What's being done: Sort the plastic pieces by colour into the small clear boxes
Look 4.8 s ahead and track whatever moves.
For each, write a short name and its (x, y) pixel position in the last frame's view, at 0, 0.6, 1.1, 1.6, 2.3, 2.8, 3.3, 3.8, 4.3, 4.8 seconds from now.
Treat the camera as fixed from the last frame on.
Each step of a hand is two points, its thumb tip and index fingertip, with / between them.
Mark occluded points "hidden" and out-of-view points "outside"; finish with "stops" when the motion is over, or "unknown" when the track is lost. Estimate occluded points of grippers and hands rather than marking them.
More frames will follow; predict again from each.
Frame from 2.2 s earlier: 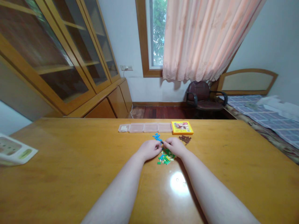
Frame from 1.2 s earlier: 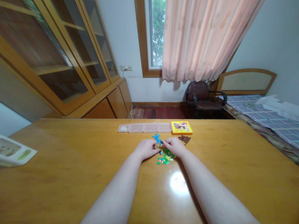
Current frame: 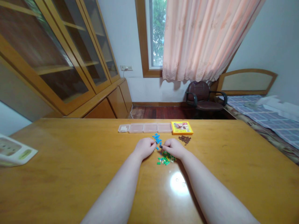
left hand: (155, 144)/(153, 150) (158, 144)/(155, 150) (158, 145)/(156, 150) (161, 157)/(158, 156) (159, 147)/(155, 149) (158, 146)/(156, 148) (156, 144)/(155, 144) stops

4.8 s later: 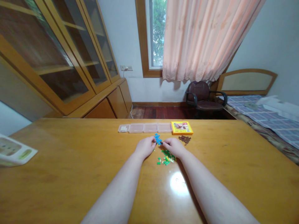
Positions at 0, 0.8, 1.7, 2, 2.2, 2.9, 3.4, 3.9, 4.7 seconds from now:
left hand: (156, 143)/(156, 143) (152, 138)/(152, 136) (155, 147)/(155, 151) (150, 139)/(153, 137) (150, 139)/(152, 136) (153, 141)/(153, 139) (153, 141)/(152, 142) (152, 139)/(154, 139) (152, 143)/(156, 142)
right hand: (162, 143)/(165, 149) (165, 138)/(168, 146) (165, 138)/(166, 145) (166, 137)/(167, 144) (164, 140)/(168, 147) (164, 140)/(168, 147) (161, 145)/(162, 148) (160, 147)/(157, 144) (165, 149)/(157, 148)

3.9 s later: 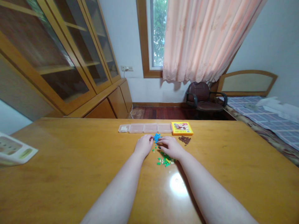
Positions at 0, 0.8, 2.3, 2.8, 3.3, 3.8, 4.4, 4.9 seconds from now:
left hand: (152, 139)/(154, 139) (152, 143)/(156, 143) (162, 153)/(165, 142) (164, 149)/(164, 138) (164, 146)/(162, 136) (163, 145)/(161, 135) (165, 146)/(164, 137) (165, 146)/(164, 136)
right hand: (160, 148)/(157, 144) (164, 149)/(157, 149) (160, 143)/(159, 135) (170, 134)/(166, 132) (168, 136)/(164, 134) (168, 136)/(164, 134) stops

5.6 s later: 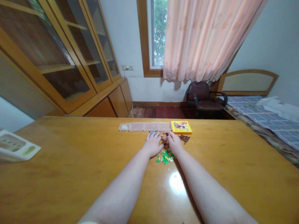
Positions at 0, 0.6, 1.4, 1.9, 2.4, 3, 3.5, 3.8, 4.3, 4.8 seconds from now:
pile of green and yellow plastic pieces: (166, 156) (166, 156) (166, 156) (166, 156) (170, 156) (174, 157) (174, 154) (174, 152) (170, 147) (166, 150)
left hand: (164, 144)/(163, 135) (165, 148)/(162, 137) (161, 148)/(158, 145) (165, 147)/(160, 140) (167, 150)/(160, 139) (180, 165)/(183, 153) (180, 164)/(183, 161) (185, 177)/(186, 163) (176, 158)/(176, 145) (166, 164)/(162, 146)
right hand: (166, 134)/(163, 135) (167, 134)/(164, 134) (168, 133)/(164, 134) (169, 133)/(165, 134) (173, 129)/(168, 131) (179, 128)/(173, 129) (184, 128)/(178, 130) (185, 127)/(180, 130) (186, 128)/(181, 130) (175, 135)/(178, 142)

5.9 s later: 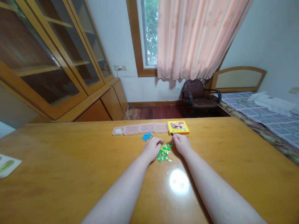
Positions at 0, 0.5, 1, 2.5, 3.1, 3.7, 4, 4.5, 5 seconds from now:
right hand: (173, 135)/(173, 143) (174, 134)/(173, 140) (172, 135)/(171, 141) (169, 137)/(169, 145) (170, 138)/(169, 146) (168, 139)/(168, 147) (171, 136)/(168, 142) (171, 137)/(170, 145) (167, 140)/(167, 148)

